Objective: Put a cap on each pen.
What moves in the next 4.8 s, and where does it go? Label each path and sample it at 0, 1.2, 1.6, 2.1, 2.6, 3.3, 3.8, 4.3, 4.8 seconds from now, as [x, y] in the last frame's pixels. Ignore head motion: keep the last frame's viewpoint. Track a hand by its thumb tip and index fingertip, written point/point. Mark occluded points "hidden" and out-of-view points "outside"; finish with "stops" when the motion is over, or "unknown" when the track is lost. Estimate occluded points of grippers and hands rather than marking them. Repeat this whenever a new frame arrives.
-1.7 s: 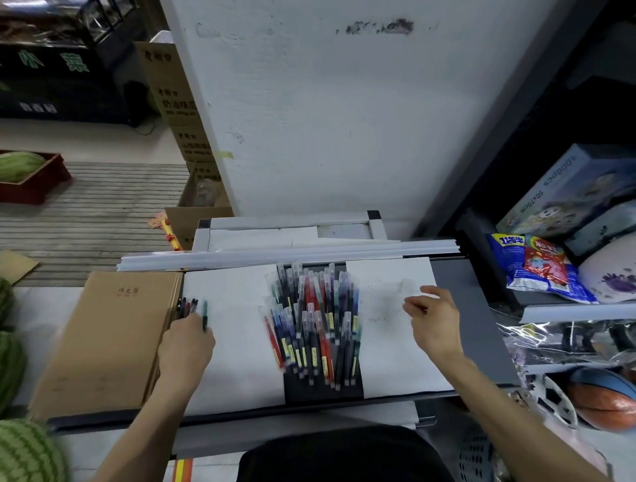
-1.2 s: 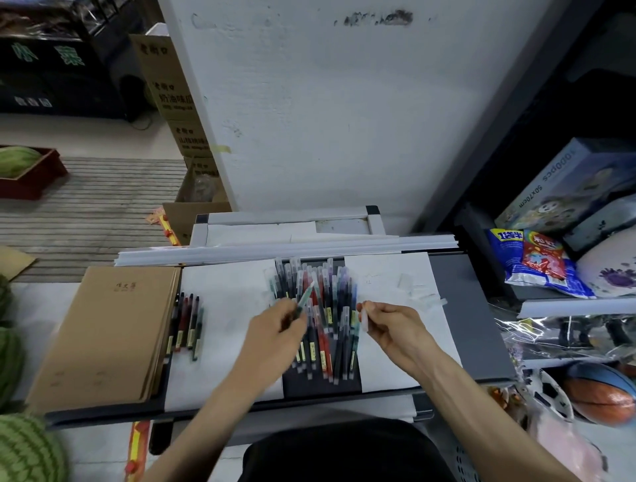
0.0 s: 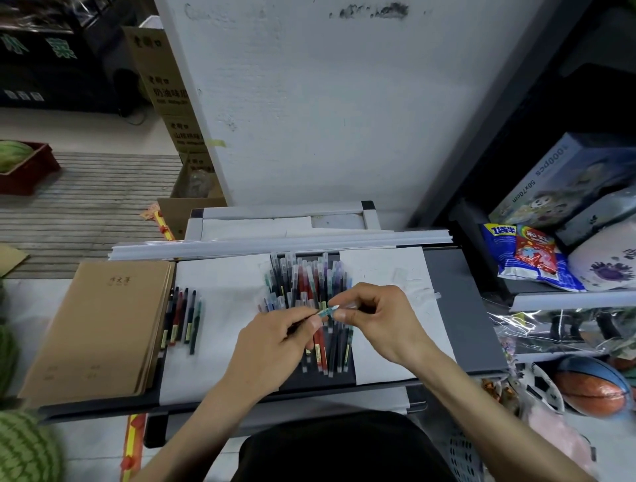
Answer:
green gel pen: [310, 318] [284, 293] hidden hidden hidden hidden hidden hidden hidden
green gel pen: [195, 328] [195, 328] [195, 328] [216, 316] [235, 306] [307, 300] [309, 314] [290, 298] [248, 323]
clear pen cap: hidden hidden hidden [390, 299] [341, 303] [340, 291] [335, 312] [304, 287] [242, 295]
left hand: [315, 315]/[320, 327] [294, 292]/[292, 292] [303, 292]/[288, 284] [198, 306]/[195, 307] [239, 305]/[238, 308] [306, 299]/[317, 296] [309, 307]/[315, 312] [292, 298]/[295, 304] [250, 306]/[245, 317]
right hand: [335, 313]/[331, 306] [424, 316]/[414, 289] [438, 315]/[422, 297] [397, 307]/[390, 299] [345, 315]/[336, 299] [341, 289]/[336, 285] [328, 316]/[322, 320] [363, 309]/[364, 298] [448, 315]/[441, 299]

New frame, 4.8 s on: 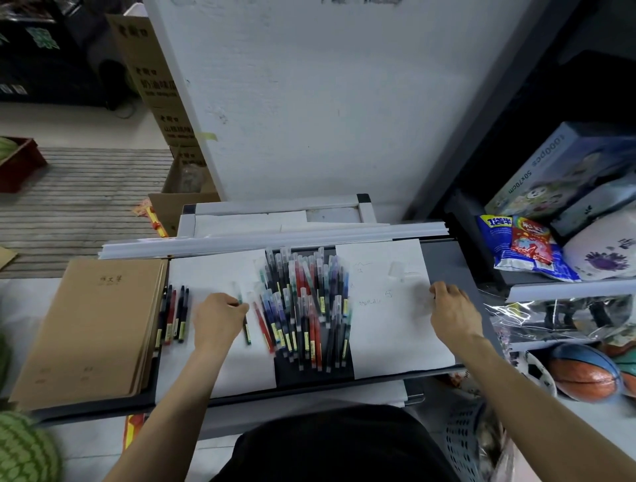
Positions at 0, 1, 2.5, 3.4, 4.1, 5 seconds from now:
dark red gel pen: [170, 318] hidden [313, 298] [245, 310] [238, 328] [238, 328]
black gel pen: [183, 316] [183, 316] [183, 316] [183, 316] [187, 296] [290, 319]
clear pen cap: hidden [338, 306] [332, 284] hidden [229, 302] [229, 302]
clear pen cap: hidden hidden hidden hidden [388, 302] [342, 307]
left hand: [245, 303]/[241, 314] [186, 315]/[181, 326] [313, 299]/[321, 308] [247, 303]/[245, 306] [215, 309]/[211, 300] [284, 308]/[298, 297]
right hand: [444, 308]/[438, 292] [337, 307]/[337, 310] [336, 273]/[325, 272] [418, 302]/[417, 278] [390, 307]/[385, 295] [337, 309]/[327, 304]

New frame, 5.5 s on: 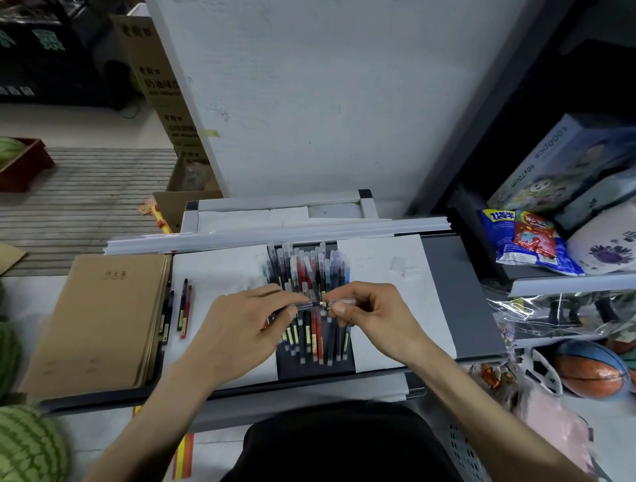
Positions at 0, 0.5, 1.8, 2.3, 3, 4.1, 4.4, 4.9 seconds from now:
black gel pen: [294, 308] [316, 327] hidden hidden hidden hidden hidden hidden
red gel pen: [186, 311] [186, 311] [188, 294] [218, 292] [310, 299] [362, 322] [354, 317] [354, 317]
black gel pen: [182, 305] [182, 305] [182, 305] [182, 305] [182, 305] [182, 305] [182, 305] [181, 277]
clear pen cap: [341, 302] [328, 325] hidden hidden hidden hidden hidden hidden
clear pen cap: hidden hidden [396, 280] [343, 287] [330, 284] [363, 298] [356, 293] [356, 293]
left hand: [292, 303]/[308, 298] [317, 324]/[317, 330] [191, 306]/[191, 308] [221, 297]/[222, 299] [309, 304]/[319, 319] [167, 306]/[169, 308] [165, 309]/[168, 306] [179, 303]/[176, 300]
right hand: [337, 304]/[329, 299] [329, 326]/[326, 334] [401, 285]/[398, 280] [343, 281]/[341, 293] [326, 288]/[318, 295] [359, 295]/[370, 310] [380, 288]/[385, 300] [411, 285]/[409, 281]

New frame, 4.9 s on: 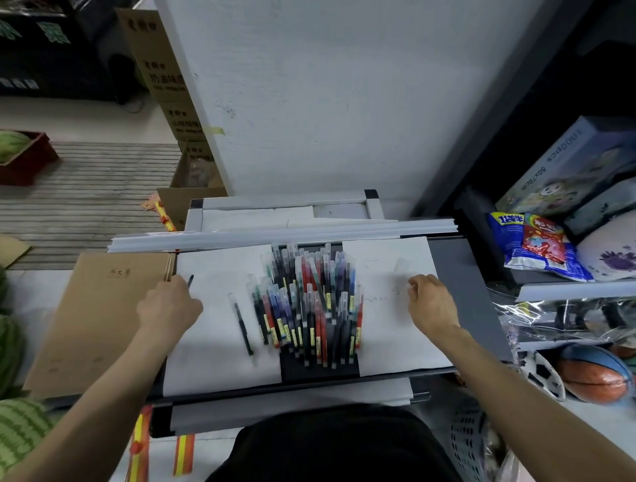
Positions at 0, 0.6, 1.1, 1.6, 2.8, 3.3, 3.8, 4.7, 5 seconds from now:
black gel pen: [189, 284] [313, 316] [317, 309] [317, 309] [365, 321] stops
black gel pen: [175, 317] [175, 317] [175, 317] [175, 317] [188, 306] [236, 303] [290, 291] [322, 307] [333, 312]
clear pen cap: [409, 284] [352, 301] [345, 289] [339, 292] [368, 294] [368, 294] hidden hidden hidden
clear pen cap: hidden hidden hidden hidden [404, 267] [411, 268] [386, 267] [359, 295] [346, 309]
left hand: [183, 303]/[180, 300] [319, 312]/[325, 327] [319, 310]/[328, 325] [328, 307]/[334, 328] [183, 319]/[183, 309] [237, 309]/[234, 294] [291, 294]/[302, 286] [339, 301]/[344, 294] [340, 311]/[334, 323]
right hand: [417, 288]/[415, 284] [352, 300]/[343, 284] [344, 287]/[335, 277] [336, 297]/[327, 288] [398, 277]/[402, 265] [400, 273]/[412, 264] [391, 266]/[385, 268] [348, 295]/[347, 300] [342, 303]/[345, 320]

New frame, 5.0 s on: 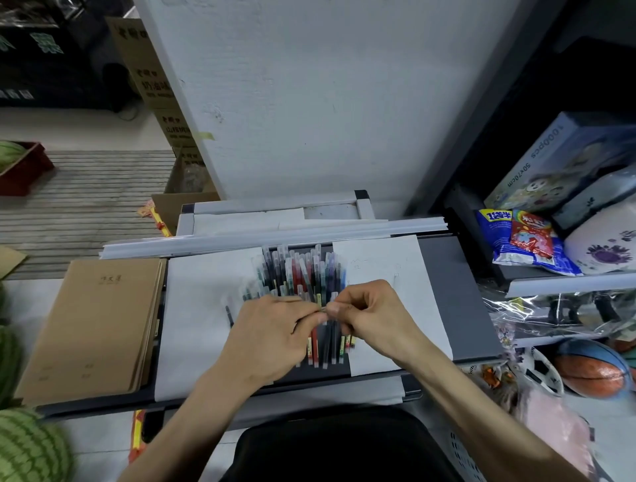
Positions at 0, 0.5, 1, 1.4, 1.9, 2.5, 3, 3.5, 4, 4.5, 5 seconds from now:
black gel pen: [316, 312] [331, 303] [363, 323] [361, 320] [361, 320] hidden hidden hidden hidden hidden hidden
black gel pen: [148, 309] [148, 309] [148, 309] [161, 304] [227, 310] [300, 306] [308, 308] [331, 325] [368, 322] hidden hidden
clear pen cap: [331, 309] [354, 290] [367, 298] hidden hidden hidden hidden hidden hidden hidden hidden
clear pen cap: hidden hidden [395, 282] [390, 282] [383, 283] [342, 282] [330, 295] [350, 308] hidden hidden hidden
left hand: [324, 311]/[320, 323] [252, 295]/[250, 280] [172, 338]/[174, 333] [170, 324]/[170, 308] [242, 305]/[246, 319] [307, 302]/[312, 308] [318, 308]/[322, 330] [312, 329]/[320, 335] [243, 334]/[244, 328] [260, 322]/[222, 326] [276, 326]/[234, 317]
right hand: [327, 303]/[330, 320] [348, 291]/[350, 297] [365, 303]/[369, 312] [391, 288]/[400, 281] [377, 281]/[374, 282] [342, 281]/[336, 280] [322, 302]/[313, 301] [353, 296]/[342, 309] [368, 292]/[377, 316] [350, 317]/[377, 322] [341, 330]/[368, 310]

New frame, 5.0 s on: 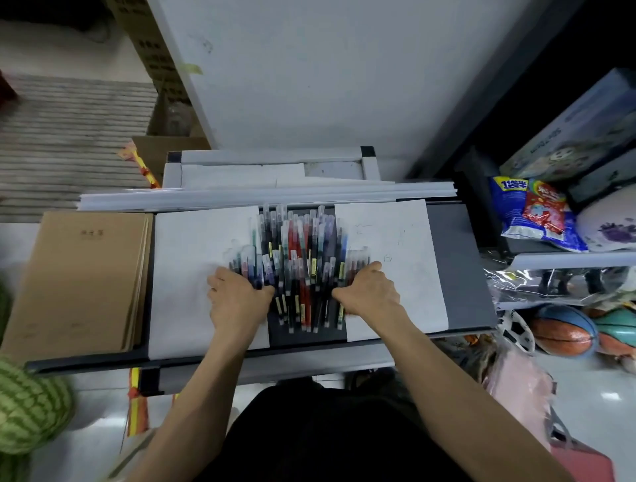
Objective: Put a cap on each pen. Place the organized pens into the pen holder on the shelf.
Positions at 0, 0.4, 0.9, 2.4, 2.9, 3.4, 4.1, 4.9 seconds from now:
bunch of blue and green pens: [246, 270] [234, 270] [232, 272] [225, 277] [227, 279] [301, 258] [399, 262] [399, 257]
bunch of dark pens: [355, 273] [349, 269] [361, 272] [338, 240] [354, 238] [396, 250] [445, 266] [438, 262]
white paper sheet with faint scribbles: [390, 268] [390, 268] [401, 275] [407, 267] stops
left hand: [273, 290]/[229, 279] [243, 291]/[229, 282] [235, 294]/[226, 286] [230, 284]/[228, 291] [238, 280]/[239, 291] [323, 261]/[314, 279] [411, 254]/[395, 274] [411, 249]/[405, 260]
right hand: [340, 296]/[369, 278] [348, 284]/[365, 278] [373, 284]/[378, 282] [338, 248]/[347, 255] [352, 247]/[359, 253] [380, 253]/[385, 253] [426, 251]/[430, 278] [422, 249]/[433, 275]

